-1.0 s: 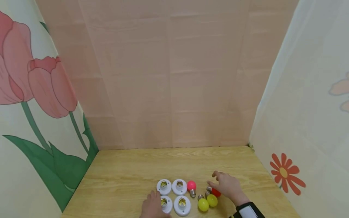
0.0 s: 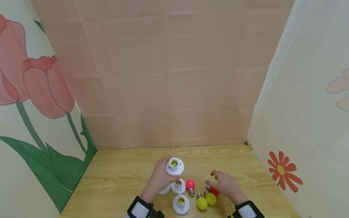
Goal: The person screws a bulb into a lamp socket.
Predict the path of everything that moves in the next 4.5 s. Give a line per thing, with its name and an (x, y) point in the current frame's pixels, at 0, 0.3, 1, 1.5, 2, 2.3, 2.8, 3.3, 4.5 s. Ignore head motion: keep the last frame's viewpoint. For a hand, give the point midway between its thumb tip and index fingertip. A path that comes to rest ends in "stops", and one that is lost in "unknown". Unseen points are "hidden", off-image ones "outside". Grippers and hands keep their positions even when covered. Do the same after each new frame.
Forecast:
white lamp socket: (175, 167) (179, 174) (180, 178) (181, 178) (180, 178) (182, 180) stops
yellow light bulb: (202, 203) (202, 203) (200, 204) (201, 198) (201, 192) (199, 164) (185, 173) stops
left hand: (185, 167) (190, 173) (190, 178) (191, 178) (191, 179) (193, 180) (196, 180) stops
right hand: (217, 180) (219, 181) (206, 198) (207, 205) (208, 192) (205, 163) (191, 171) stops

